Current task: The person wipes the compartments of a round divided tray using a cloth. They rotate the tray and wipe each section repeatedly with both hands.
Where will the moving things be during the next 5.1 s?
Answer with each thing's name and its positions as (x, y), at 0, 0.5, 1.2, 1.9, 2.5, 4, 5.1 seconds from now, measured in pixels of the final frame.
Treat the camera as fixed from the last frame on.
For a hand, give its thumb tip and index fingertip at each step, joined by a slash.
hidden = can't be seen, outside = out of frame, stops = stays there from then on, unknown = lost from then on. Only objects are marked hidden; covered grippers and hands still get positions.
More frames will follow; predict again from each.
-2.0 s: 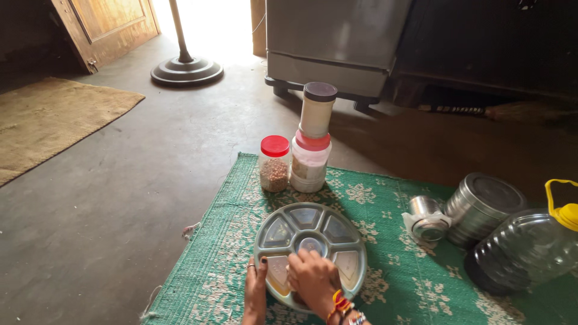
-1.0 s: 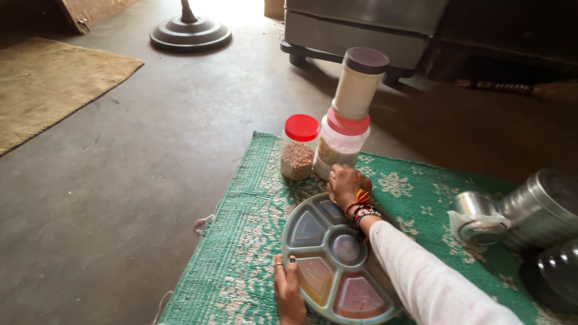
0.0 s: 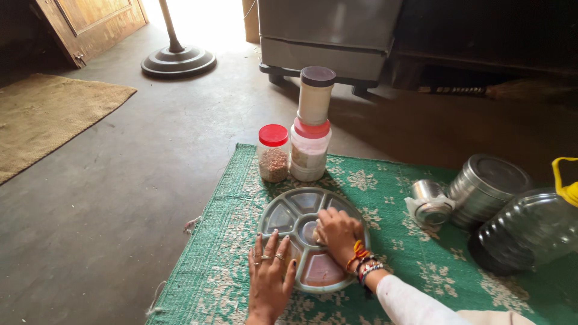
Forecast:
small beige cloth: (318, 233) (318, 189) (335, 238) (336, 225) (328, 199) (278, 202) hidden
left hand: (294, 262)/(285, 238) (293, 255)/(286, 240) (280, 257)/(260, 231) (271, 253)/(259, 236) (272, 254)/(260, 237) (267, 253)/(261, 239) (267, 251)/(264, 237)
right hand: (317, 223)/(322, 221) (317, 175)/(322, 177) (333, 237)/(341, 237) (333, 209)/(338, 206) (330, 187)/(332, 187) (275, 193)/(281, 192) (266, 225)/(269, 225)

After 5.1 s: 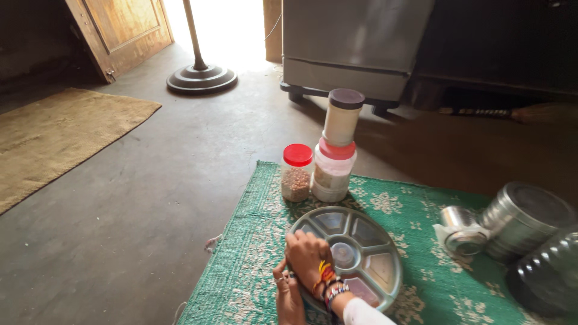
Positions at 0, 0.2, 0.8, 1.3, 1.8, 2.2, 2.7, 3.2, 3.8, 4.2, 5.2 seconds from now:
small beige cloth: hidden hidden (292, 253) (304, 277) (293, 228) (289, 224) (317, 299) (325, 241) (318, 224) (334, 281) (352, 217)
right hand: (290, 246)/(293, 246) (284, 225)/(289, 225) (292, 253)/(297, 251) (304, 279)/(310, 274) (291, 218)/(297, 218) (289, 218)/(295, 218) (318, 301)/(324, 293) (324, 232)/(329, 232) (316, 210)/(322, 210) (332, 278)/(336, 268) (353, 205)/(357, 207)

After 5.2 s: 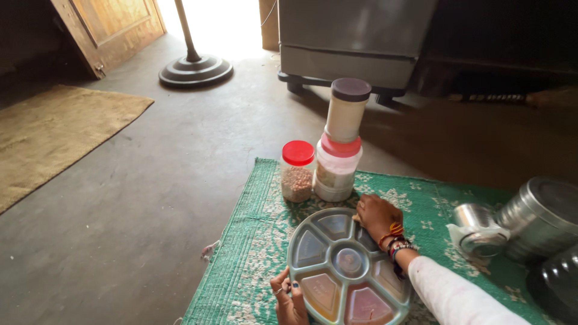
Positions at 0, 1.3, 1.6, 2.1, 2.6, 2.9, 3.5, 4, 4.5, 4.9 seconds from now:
small beige cloth: (358, 217) (329, 229) (323, 210) (336, 287) (314, 290) hidden hidden hidden hidden hidden
right hand: (358, 205)/(363, 206) (326, 216)/(333, 215) (320, 198)/(327, 198) (333, 286)/(339, 280) (310, 286)/(318, 282) (292, 235)/(297, 236) (294, 257)/(296, 257) (313, 310)/(321, 307) (287, 241)/(291, 242) (286, 225)/(291, 227)

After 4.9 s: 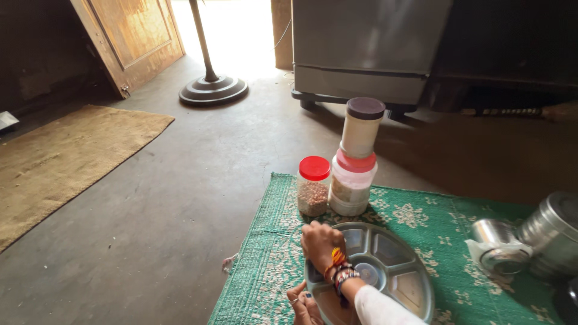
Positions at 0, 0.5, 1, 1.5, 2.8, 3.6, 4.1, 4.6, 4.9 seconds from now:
small beige cloth: hidden hidden (340, 263) (339, 228) (373, 228) outside (358, 258) (352, 233) (359, 290)
left hand: (303, 292)/(304, 281) (304, 291)/(303, 278) (308, 295)/(304, 282) (310, 294)/(305, 281) (306, 297)/(296, 275) (310, 295)/(300, 274) (306, 293)/(296, 273) (313, 299)/(305, 280) (312, 293)/(302, 275)
right hand: (303, 236)/(308, 238) (346, 317)/(353, 315) (338, 254)/(344, 255) (336, 214)/(342, 217) (370, 220)/(375, 220) (392, 323)/(401, 317) (353, 244)/(359, 242) (348, 218)/(353, 220) (359, 282)/(365, 281)

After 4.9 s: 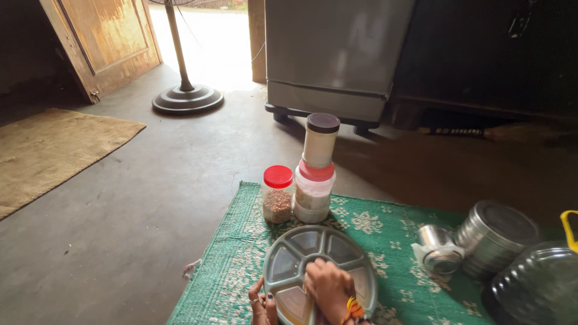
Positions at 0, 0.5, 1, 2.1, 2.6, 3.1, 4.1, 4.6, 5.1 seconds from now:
small beige cloth: (307, 285) (298, 298) (262, 242) (278, 293) (265, 240) (273, 240) (288, 239) (287, 262) (304, 311)
left hand: (267, 293)/(259, 276) (268, 294)/(262, 277) (270, 298)/(265, 282) (265, 294)/(270, 282) (265, 295)/(271, 283) (268, 280)/(274, 269) (265, 281)/(265, 268) (263, 275)/(263, 262) (265, 288)/(264, 276)
right hand: (307, 278)/(312, 276) (296, 293)/(303, 292) (261, 232)/(266, 233) (280, 291)/(285, 291) (262, 230)/(268, 231) (272, 280)/(277, 281) (287, 226)/(291, 228) (287, 252)/(292, 253) (305, 307)/(312, 309)

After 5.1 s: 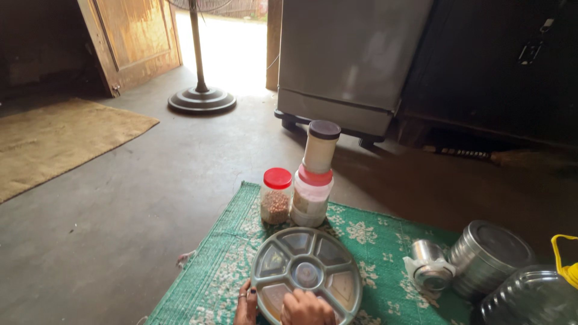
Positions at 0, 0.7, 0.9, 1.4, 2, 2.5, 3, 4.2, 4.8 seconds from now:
small beige cloth: (284, 311) (280, 243) (278, 237) (285, 286) (303, 290) (300, 227) (300, 268) (312, 239) (326, 306)
left hand: (251, 287)/(253, 277) (258, 290)/(257, 283) (253, 286)/(254, 281) (253, 288)/(253, 280) (293, 282)/(283, 256) (296, 281)/(284, 254) (294, 280)/(285, 254) (291, 279)/(281, 253) (294, 271)/(276, 249)
right hand: (286, 308)/(292, 310) (279, 230)/(285, 232) (276, 224)/(281, 226) (282, 281)/(289, 280) (302, 274)/(307, 276) (302, 216)/(305, 217) (297, 261)/(304, 262) (314, 226)/(316, 229) (325, 300)/(330, 296)

